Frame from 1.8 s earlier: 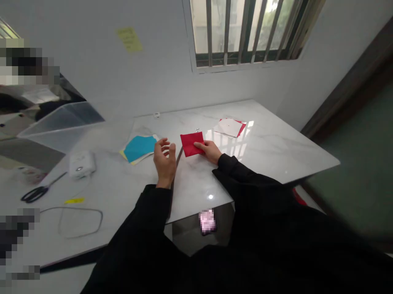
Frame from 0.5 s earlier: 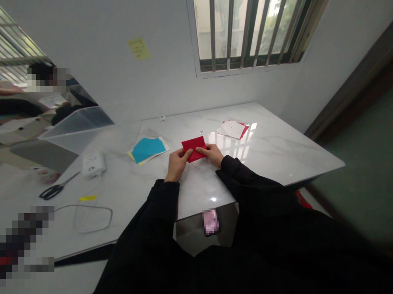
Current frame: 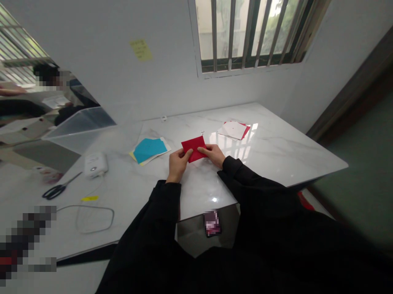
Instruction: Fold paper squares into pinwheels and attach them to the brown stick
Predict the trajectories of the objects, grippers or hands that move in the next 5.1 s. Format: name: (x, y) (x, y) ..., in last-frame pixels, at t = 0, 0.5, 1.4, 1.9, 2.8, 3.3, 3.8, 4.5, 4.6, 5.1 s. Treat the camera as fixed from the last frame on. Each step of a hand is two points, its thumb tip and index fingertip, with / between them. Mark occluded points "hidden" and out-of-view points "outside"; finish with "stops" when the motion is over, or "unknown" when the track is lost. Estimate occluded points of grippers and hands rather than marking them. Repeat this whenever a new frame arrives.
red folded paper pinwheel: (194, 148) (194, 149) (194, 148) (180, 142) (174, 144) (186, 151) (191, 159) (193, 161) stops
small metal pin: hidden hidden hidden hidden hidden (203, 146) (206, 149) (199, 160) stops
left hand: (194, 150)/(193, 148) (194, 150)/(193, 148) (196, 150)/(195, 149) (180, 141)/(180, 143) (174, 143)/(175, 145) (185, 151)/(187, 151) (192, 157)/(193, 158) (193, 160)/(193, 161) stops
right hand: (198, 148)/(196, 149) (198, 149)/(196, 149) (197, 148)/(196, 148) (200, 136)/(202, 134) (196, 141)/(196, 142) (203, 145)/(203, 146) (207, 150)/(206, 150) (198, 161)/(197, 161) stops

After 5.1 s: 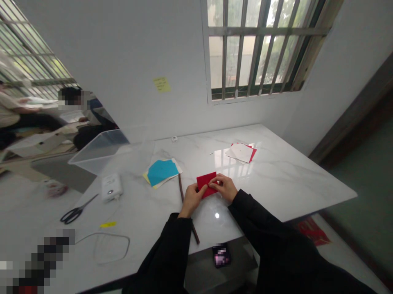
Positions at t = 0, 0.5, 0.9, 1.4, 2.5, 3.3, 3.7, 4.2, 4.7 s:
red folded paper pinwheel: (207, 185) (207, 184) (208, 184) (208, 184) (209, 186) (213, 179) stops
brown stick: (184, 203) (184, 203) (184, 203) (184, 203) (184, 203) (184, 203) (181, 188) (183, 206) (187, 212)
left hand: (209, 185)/(208, 184) (209, 185)/(208, 180) (210, 184)/(208, 180) (210, 185)/(209, 181) (211, 185)/(210, 181) (191, 178)/(189, 174) (184, 183)/(184, 180) (193, 179)/(193, 176) (202, 187)/(204, 183)
right hand: (210, 184)/(209, 185) (210, 183)/(211, 183) (210, 183)/(213, 167) (210, 183)/(211, 177) (210, 184)/(211, 181) (214, 178)/(212, 174) (211, 180)/(209, 175) (210, 179)/(209, 179) (211, 178)/(210, 178)

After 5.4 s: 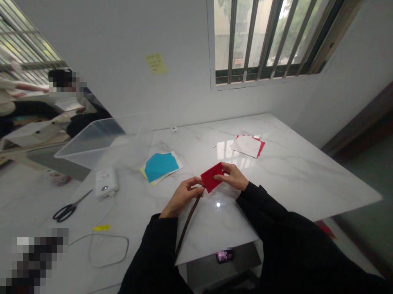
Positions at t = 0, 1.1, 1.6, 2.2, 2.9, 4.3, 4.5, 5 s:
red folded paper pinwheel: (212, 177) (211, 159) (210, 159) (212, 158) (210, 157) (209, 157) (212, 157) (215, 161)
brown stick: (189, 217) (208, 264) outside outside outside outside hidden outside
left hand: (205, 189)/(206, 186) (202, 184)/(203, 175) (202, 181)/(202, 172) (203, 181)/(202, 172) (201, 179)/(200, 170) (201, 182)/(200, 172) (202, 183)/(202, 173) (205, 185)/(204, 175)
right hand: (214, 178)/(213, 172) (221, 162)/(223, 154) (224, 167)/(223, 154) (224, 166)/(226, 152) (226, 168)/(226, 154) (224, 172)/(218, 166) (224, 171)/(219, 162) (226, 169)/(229, 151)

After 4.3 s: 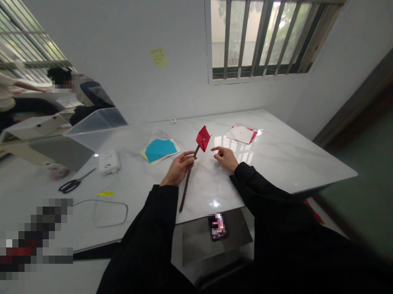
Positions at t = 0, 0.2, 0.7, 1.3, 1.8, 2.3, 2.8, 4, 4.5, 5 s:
right hand: (217, 155)/(212, 151) (218, 155)/(213, 147) (219, 153)/(223, 138) (218, 153)/(216, 144) (220, 152)/(217, 143) (219, 152)/(216, 145) (219, 152)/(215, 148) (219, 152)/(215, 147) (219, 152)/(217, 147) (219, 152)/(215, 151)

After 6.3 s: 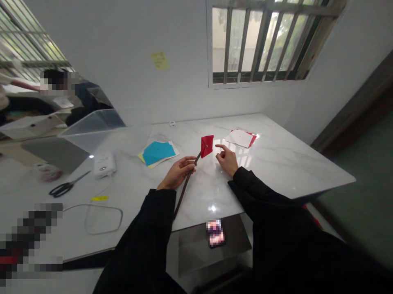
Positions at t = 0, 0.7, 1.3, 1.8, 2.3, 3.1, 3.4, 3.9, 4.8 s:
right hand: (219, 155)/(215, 147) (218, 156)/(215, 147) (218, 157)/(215, 145) (220, 155)/(218, 146) (218, 157)/(216, 153) (214, 163)/(212, 166) (220, 155)/(217, 149) (214, 166)/(210, 170) (214, 164)/(210, 166)

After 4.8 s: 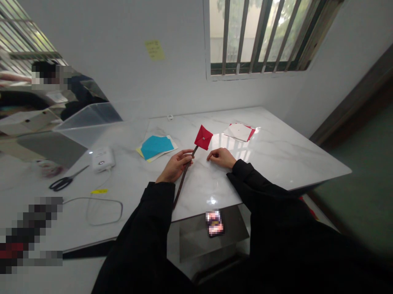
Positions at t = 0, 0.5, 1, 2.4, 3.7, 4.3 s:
right hand: (212, 158)/(208, 160) (212, 157)/(208, 159) (212, 161)/(205, 159) (216, 151)/(212, 146) (214, 154)/(208, 150) (211, 158)/(207, 161)

